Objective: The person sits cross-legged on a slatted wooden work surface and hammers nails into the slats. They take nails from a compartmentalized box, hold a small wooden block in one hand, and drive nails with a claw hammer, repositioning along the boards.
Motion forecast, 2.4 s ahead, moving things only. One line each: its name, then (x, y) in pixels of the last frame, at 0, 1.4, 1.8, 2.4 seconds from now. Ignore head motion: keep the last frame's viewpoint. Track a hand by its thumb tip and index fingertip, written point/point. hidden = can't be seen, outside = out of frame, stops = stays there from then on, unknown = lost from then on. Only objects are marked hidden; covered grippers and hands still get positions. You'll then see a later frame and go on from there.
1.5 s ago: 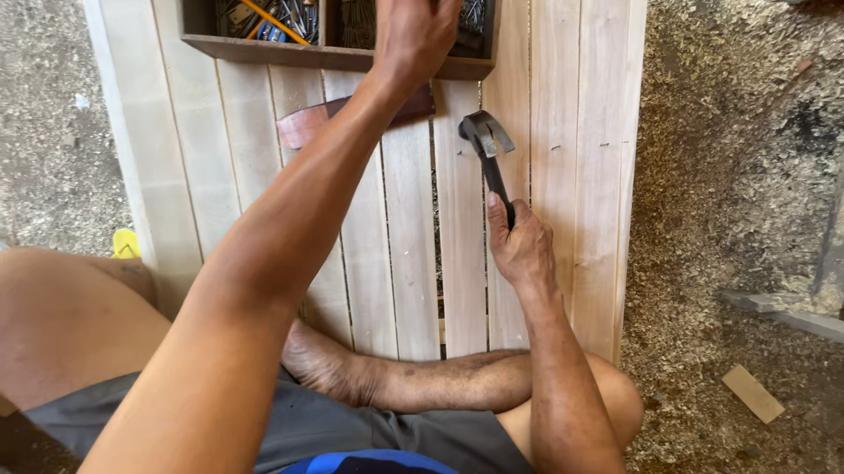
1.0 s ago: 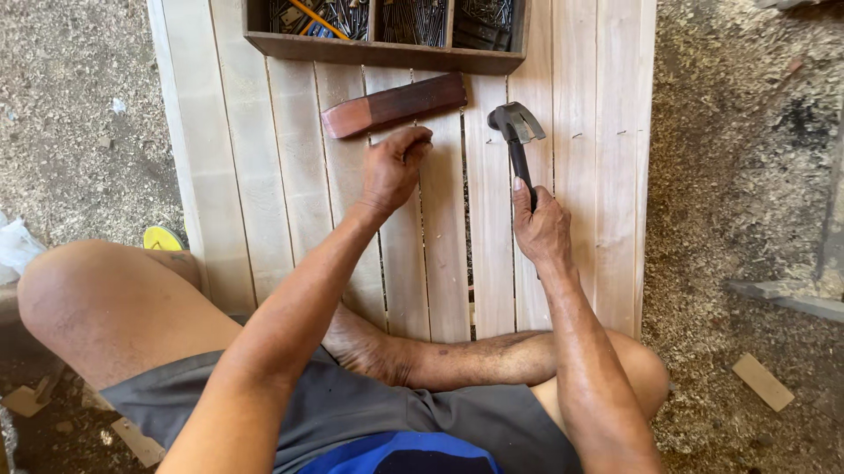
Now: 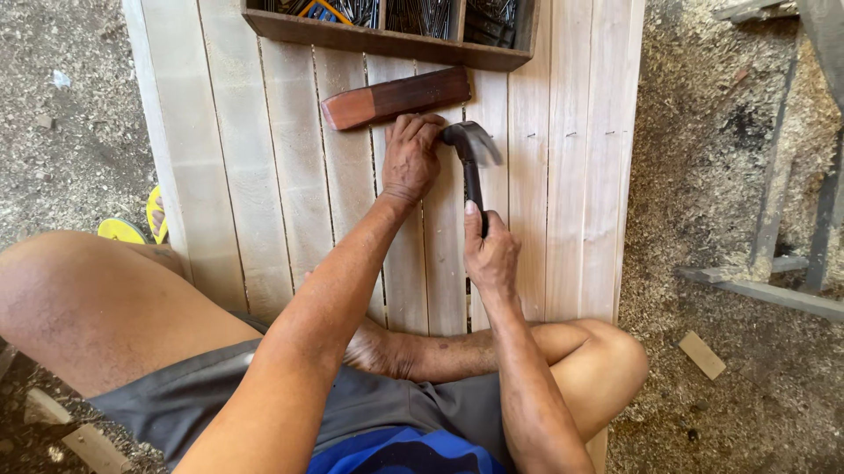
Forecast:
claw hammer: (470, 161) (477, 190) (479, 184) (487, 176)
right hand: (476, 209)/(475, 230) (471, 227)/(479, 244) (472, 223)/(481, 241) (480, 214)/(486, 237)

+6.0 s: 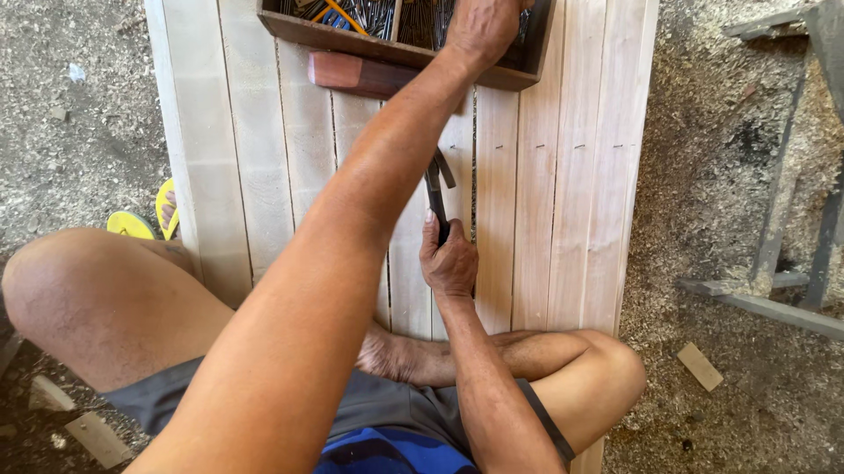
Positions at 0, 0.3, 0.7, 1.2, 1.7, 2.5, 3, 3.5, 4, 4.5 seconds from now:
claw hammer: (435, 182) (434, 173) (445, 167) (410, 145) (378, 147) (323, 169) (277, 139) (280, 144) (312, 133) (345, 143)
small steel nail: hidden hidden (386, 168) (361, 212) (268, 165) (216, 148) (218, 147) (221, 143) (215, 145) (209, 148)
right hand: (429, 216)/(441, 234) (429, 212)/(441, 234) (429, 215)/(440, 220) (380, 214)/(382, 214) (363, 215)/(372, 221) (333, 224)/(350, 227) (292, 205)/(310, 199) (291, 204)/(313, 202) (333, 205)/(349, 208) (342, 214)/(361, 219)

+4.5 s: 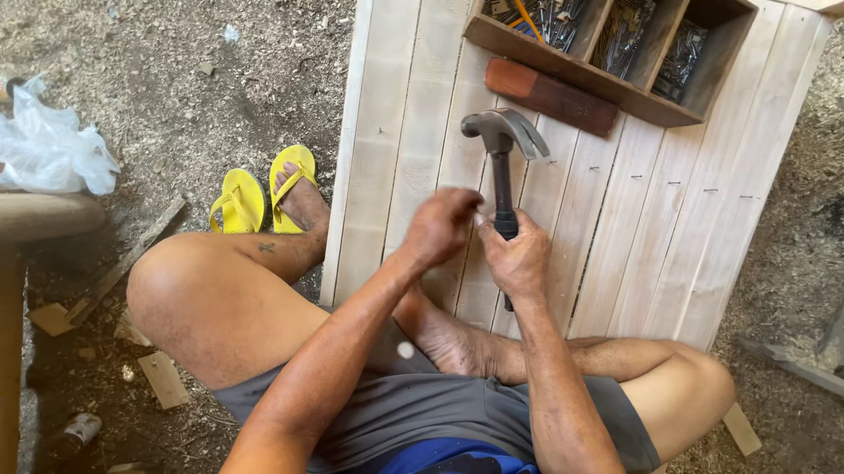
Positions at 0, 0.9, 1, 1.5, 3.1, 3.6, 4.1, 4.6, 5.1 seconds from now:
claw hammer: (500, 151) (485, 143) (466, 153) (465, 153) (520, 225) (500, 152) (518, 181) (536, 164) (565, 169)
small steel nail: (479, 216) (422, 136) (423, 135) (423, 135) (422, 144) stops
small steel nail: hidden hidden hidden hidden hidden hidden hidden (481, 134) (498, 156)
left hand: (465, 208)/(475, 195) (423, 140)/(421, 136) (426, 140)/(421, 134) (424, 140)/(420, 131) (680, 43)/(665, 53) (694, 59)/(682, 74) (646, 24)/(654, 21) (474, 137)/(482, 127) (497, 160)/(500, 150)
right hand: (482, 217)/(494, 225) (472, 210)/(486, 221) (462, 209)/(476, 220) (464, 211)/(478, 213) (509, 221)/(522, 226) (515, 230)/(525, 216) (513, 217)/(525, 233) (541, 212)/(535, 237) (569, 224)/(550, 249)

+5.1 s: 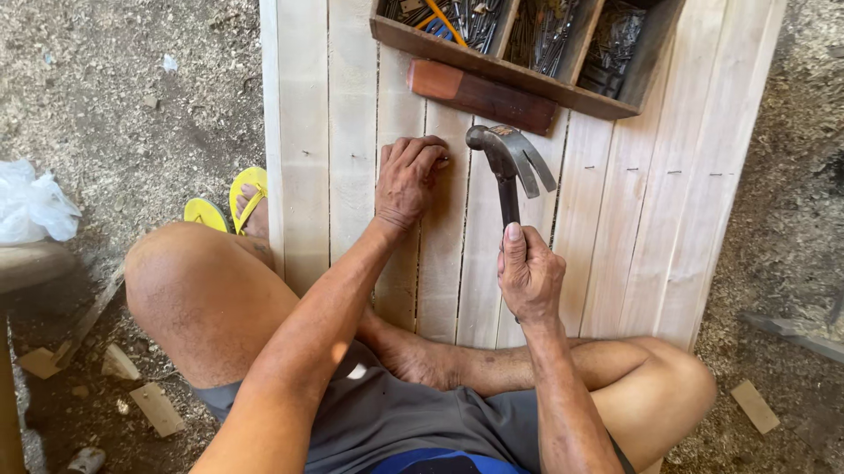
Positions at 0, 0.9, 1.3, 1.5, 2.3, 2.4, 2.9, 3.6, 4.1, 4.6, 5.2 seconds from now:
claw hammer: (505, 167) (475, 182) (478, 178) (489, 230) (470, 178) (469, 171) (487, 158) (428, 173) (431, 172) (464, 209) (459, 194)
reddish-brown wooden block: (481, 96) (481, 96) (481, 96) (481, 96) (481, 96) (481, 96) (481, 96) (481, 96) (481, 96) (498, 106) (394, 99)
small steel nail: hidden hidden hidden hidden hidden (481, 12) (402, 151) (397, 152) (398, 151) hidden hidden
left hand: (443, 162)/(445, 151) (442, 164)/(446, 153) (489, 93)/(492, 79) (633, 37)/(629, 38) (545, 7)/(537, 11) (470, 29)/(469, 23) (395, 153)/(397, 148) (403, 157)/(401, 148) (400, 159)/(401, 151) (494, 120)/(480, 78) (389, 119)/(387, 84)
right hand: (513, 227)/(502, 252) (486, 233)/(492, 253) (486, 218)/(492, 236) (480, 224)/(488, 233) (476, 215)/(486, 235) (479, 214)/(487, 234) (497, 207)/(497, 235) (448, 219)/(461, 240) (447, 220)/(461, 240) (475, 249)/(486, 264) (470, 235)/(485, 249)

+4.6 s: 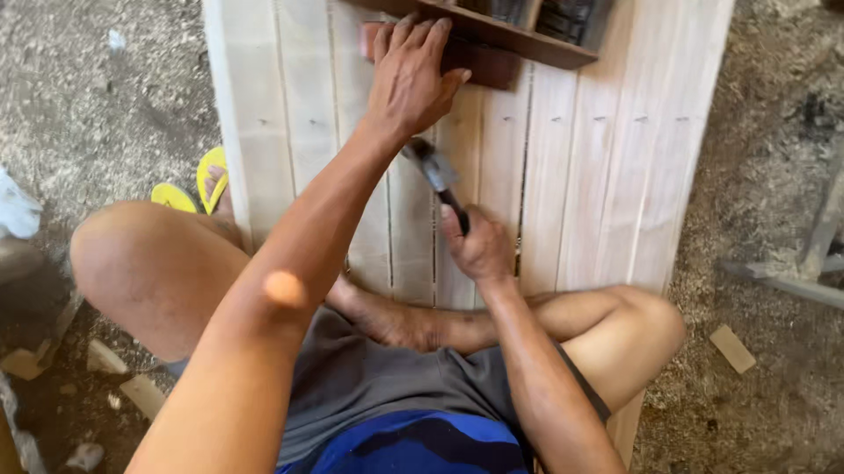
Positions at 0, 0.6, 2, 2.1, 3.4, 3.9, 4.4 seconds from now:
claw hammer: (434, 171) (427, 156) (423, 217) (423, 212) (311, 84) (322, 65) (330, 131)
reddish-brown wooden block: (455, 57) (335, 45) (314, 183) (310, 182) (277, 196) (257, 171) (250, 161)
left hand: (456, 75)/(438, 30) (341, 75)/(333, 36) (336, 169)/(314, 144) (337, 167)/(319, 152) (302, 179)/(290, 163) (291, 167)/(278, 146) (290, 159)/(281, 140)
right hand: (446, 211)/(461, 226) (441, 197)/(459, 211) (430, 277)/(432, 280) (416, 271)/(431, 278) (338, 153)/(367, 161) (363, 166)/(395, 187) (368, 238)/(397, 247)

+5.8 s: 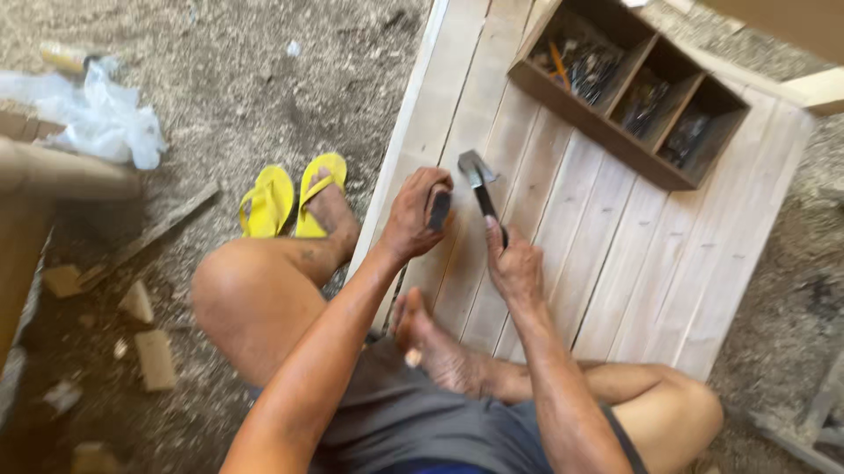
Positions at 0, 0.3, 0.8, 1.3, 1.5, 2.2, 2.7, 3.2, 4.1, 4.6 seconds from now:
claw hammer: (477, 180) (476, 180) (537, 210) (520, 260) (515, 274) (499, 275) (512, 271) (517, 200) (506, 210) (533, 261)
reddish-brown wooden block: (438, 208) (446, 194) (437, 185) (482, 208) (480, 205) (474, 224) (460, 229) (463, 229) (462, 219) (467, 219)
left hand: (444, 202)/(447, 181) (449, 199)/(452, 176) (460, 191)/(463, 173) (494, 219)/(490, 198) (503, 220)/(494, 195) (491, 233)/(490, 205) (476, 233)/(482, 209) (478, 225)/(480, 209) (476, 218)/(480, 202) (491, 227)/(491, 211)
right hand: (489, 220)/(497, 238) (480, 219)/(484, 237) (539, 261)/(525, 285) (529, 317)/(539, 321) (533, 350)/(541, 331) (513, 335)/(525, 340) (535, 333)/(541, 335) (530, 241)/(530, 257) (509, 246)/(516, 262) (534, 307)/(523, 335)

